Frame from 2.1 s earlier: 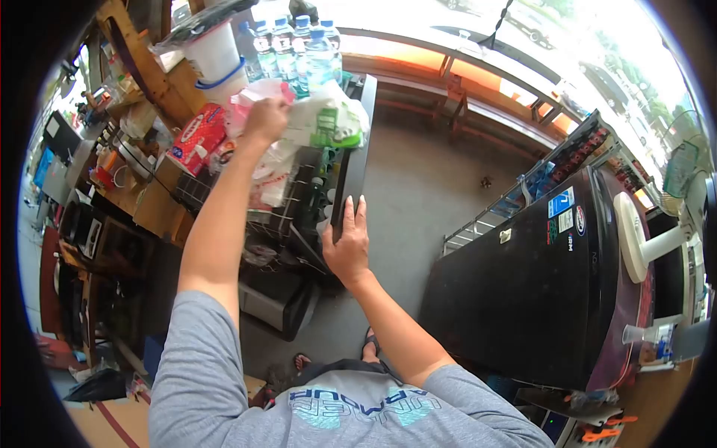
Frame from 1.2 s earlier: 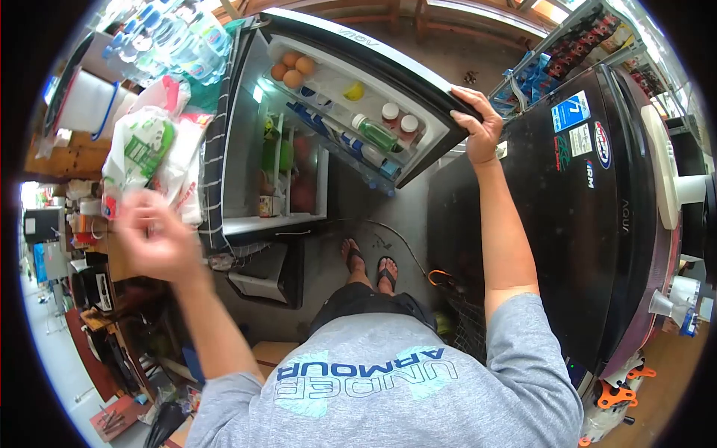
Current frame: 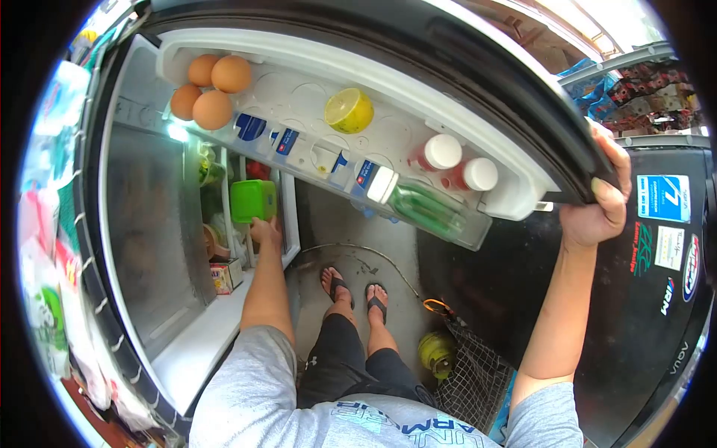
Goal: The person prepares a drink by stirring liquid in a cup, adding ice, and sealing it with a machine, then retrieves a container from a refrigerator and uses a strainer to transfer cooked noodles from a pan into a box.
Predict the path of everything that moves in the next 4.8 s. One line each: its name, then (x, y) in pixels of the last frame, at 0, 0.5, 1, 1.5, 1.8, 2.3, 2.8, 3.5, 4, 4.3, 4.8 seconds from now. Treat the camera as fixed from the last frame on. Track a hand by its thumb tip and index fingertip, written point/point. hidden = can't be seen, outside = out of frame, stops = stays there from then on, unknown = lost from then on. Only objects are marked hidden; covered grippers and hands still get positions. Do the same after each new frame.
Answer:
small refrigerator door: (364, 123) (248, 216) (157, 243) (157, 243) (157, 243) hidden hidden hidden hidden hidden hidden
green plastic container: (254, 204) (301, 378) outside outside outside (101, 416) (68, 350) (68, 307) stops
green square lid: (252, 198) (300, 360) outside outside outside (89, 418) (61, 347) (66, 325) hidden hidden hidden
left hand: (252, 215)/(258, 215) (287, 376)/(295, 374) outside outside outside (99, 426)/(89, 417) (61, 354)/(64, 346) (59, 323)/(67, 315) (84, 368)/(88, 363) (115, 423)/(117, 423) outside
right hand: (602, 195)/(596, 133) (530, 355)/(534, 304) outside outside outside (84, 404)/(86, 400) (63, 350)/(60, 340) (64, 313)/(70, 310) (57, 321)/(63, 319) (68, 334)/(79, 330) (100, 383)/(101, 376)

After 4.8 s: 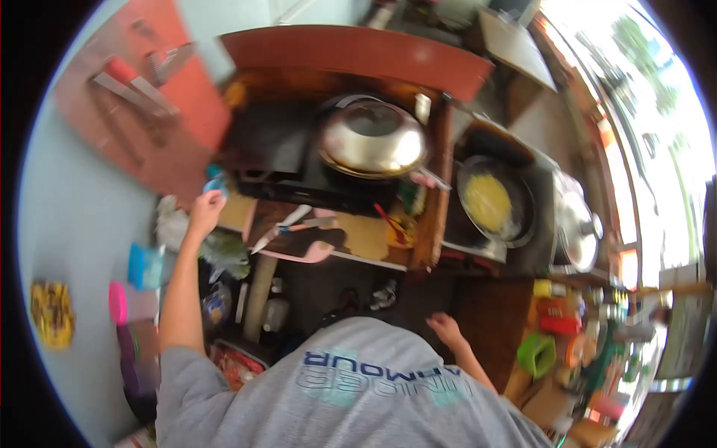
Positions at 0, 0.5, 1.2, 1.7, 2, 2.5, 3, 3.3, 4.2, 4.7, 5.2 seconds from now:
metal mesh strainer: (546, 370) (546, 370) (546, 370) (556, 368) (573, 382) (576, 341) (501, 176) (509, 181) (483, 176) (500, 206) (502, 209)
clump of yellow noodles: (488, 203) (488, 203) (488, 203) (488, 203) (488, 203) (488, 203) (488, 203) (488, 203) (488, 203) (509, 218) (510, 219)
left hand: (225, 200)/(222, 195) (327, 290)/(328, 281) (409, 338)/(410, 327) (465, 377)/(467, 367) (487, 384)/(491, 375) (574, 342)/(567, 338) (503, 169)/(497, 167) (503, 175)/(501, 172) (489, 170)/(484, 168) (497, 197)/(492, 200) (499, 199)/(496, 202)
right hand: (428, 320)/(433, 318) (433, 337)/(434, 338) (534, 379)/(537, 378) (548, 374)/(547, 376) (566, 390)/(565, 391) (558, 360)/(560, 363) (479, 371)/(484, 375) (459, 396)/(453, 403) (445, 423)/(440, 425) (441, 429)/(436, 430) (441, 430)/(435, 430)

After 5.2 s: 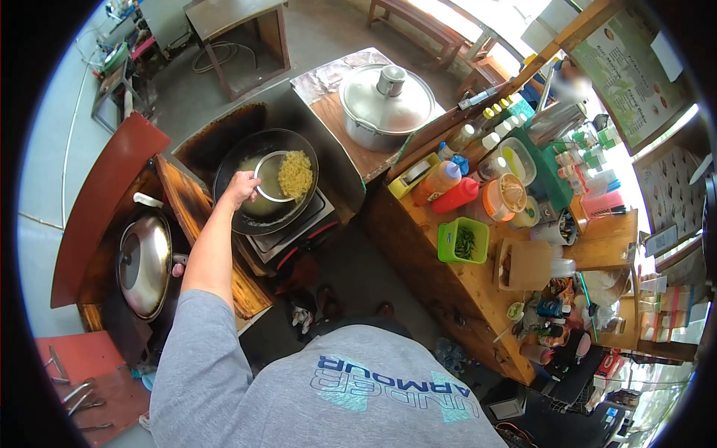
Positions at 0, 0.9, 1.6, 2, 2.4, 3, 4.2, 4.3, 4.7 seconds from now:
metal mesh strainer: (279, 176) (236, 158) (243, 182) (186, 109) (235, 177) (180, 118) (235, 171) (232, 161) (228, 167)
clump of yellow noodles: (295, 175) (257, 150) (259, 169) (206, 83) (245, 162) (194, 90) (249, 157) (245, 142) (236, 151)
left hand: (261, 179)/(262, 183) (214, 171)/(219, 170) (226, 193)/(230, 193) (169, 144)/(174, 143) (220, 193)/(220, 195) (165, 151)/(169, 153) (217, 185)/(219, 186) (213, 179)/(216, 180) (218, 188)/(220, 189)
right hand: (449, 374)/(447, 376) (446, 369)/(443, 371) (441, 367)/(440, 368) (441, 364)/(441, 364) (462, 325)/(459, 330) (500, 285)/(493, 289) (485, 299)/(475, 298) (482, 304)/(472, 305) (460, 354)/(454, 358)

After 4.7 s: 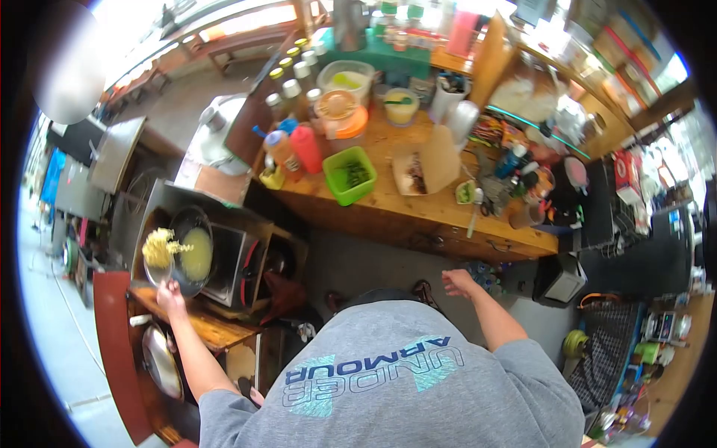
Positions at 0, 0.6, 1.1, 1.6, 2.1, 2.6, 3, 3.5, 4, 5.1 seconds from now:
metal mesh strainer: (158, 261) (220, 187) (411, 161) (411, 146) (175, 241) (192, 247) (193, 242) (185, 258) (181, 246) (176, 249)
clump of yellow noodles: (160, 248) (218, 163) (395, 163) (411, 172) stops
left hand: (161, 277)/(163, 277) (216, 218)/(223, 215) (393, 160)/(388, 161) (398, 153)/(391, 145) (169, 266)/(173, 266) (182, 260)/(184, 262) (182, 256)/(185, 254) (176, 267)/(177, 269) (168, 255)/(171, 256) (169, 263)/(168, 259)
right hand: (442, 272)/(442, 279) (517, 305)/(515, 307) (515, 320)/(511, 321) (503, 323)/(500, 327) (471, 296)/(471, 295) (430, 285)/(432, 289) (417, 287)/(421, 289) (417, 293)/(422, 295) stops

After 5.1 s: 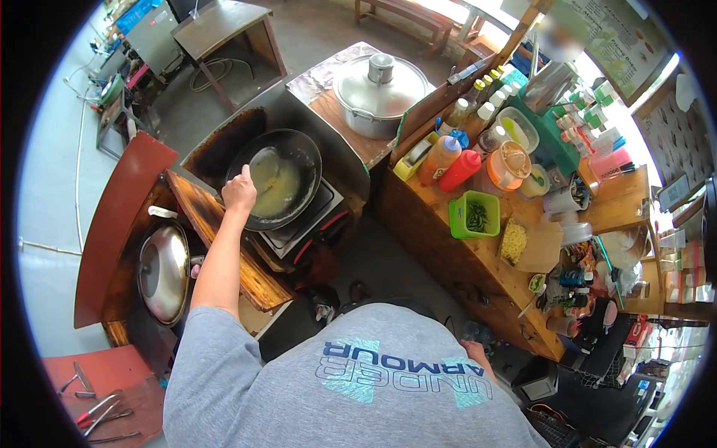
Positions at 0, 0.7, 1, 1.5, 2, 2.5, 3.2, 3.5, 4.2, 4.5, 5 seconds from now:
metal mesh strainer: (263, 169) (281, 171) (278, 171) (261, 177) (253, 168) (283, 185) (278, 184) (284, 184) (300, 172) (474, 212) (542, 252)
left hand: (246, 179)/(246, 173) (262, 173)/(260, 175) (260, 174)/(258, 173) (242, 181)/(240, 179) (235, 175)/(236, 165) (261, 181)/(262, 180) (256, 180)/(254, 179) (260, 181)/(258, 179) (271, 172)/(267, 173) (457, 208)/(452, 200) (530, 252)/(541, 242)
right hand: (460, 341)/(460, 342) (459, 340)/(458, 342) (458, 340)/(457, 343) (458, 340)/(457, 343) (457, 341)/(456, 344) (456, 343)/(455, 346) (457, 339)/(455, 342) (459, 338)/(458, 341) (476, 350)/(474, 352) (486, 372)/(483, 373) (481, 403)/(477, 404)

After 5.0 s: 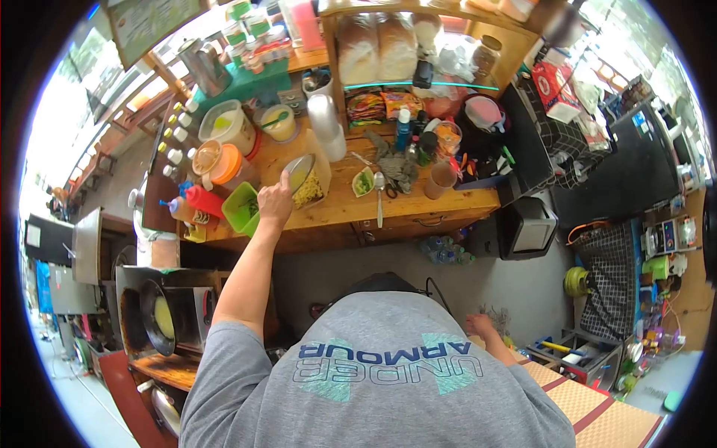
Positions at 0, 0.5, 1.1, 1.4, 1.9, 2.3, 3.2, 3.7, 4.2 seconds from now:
metal mesh strainer: (297, 174) (298, 171) (282, 163) (222, 186) (149, 338) (162, 304) (158, 307) (132, 330) (144, 326)
left hand: (283, 189)/(283, 171) (282, 187)/(284, 168) (266, 183)/(265, 165) (203, 211)/(207, 206) (145, 340)/(148, 342) (159, 320)/(162, 319) (153, 320)/(156, 321) (126, 337)/(128, 338) (142, 331)/(144, 332)
right hand: (465, 316)/(465, 317) (463, 315)/(461, 318) (460, 307)/(459, 308) (453, 298)/(450, 300) (385, 286)/(388, 288) (357, 307)/(364, 310) (341, 306)/(345, 311) stops

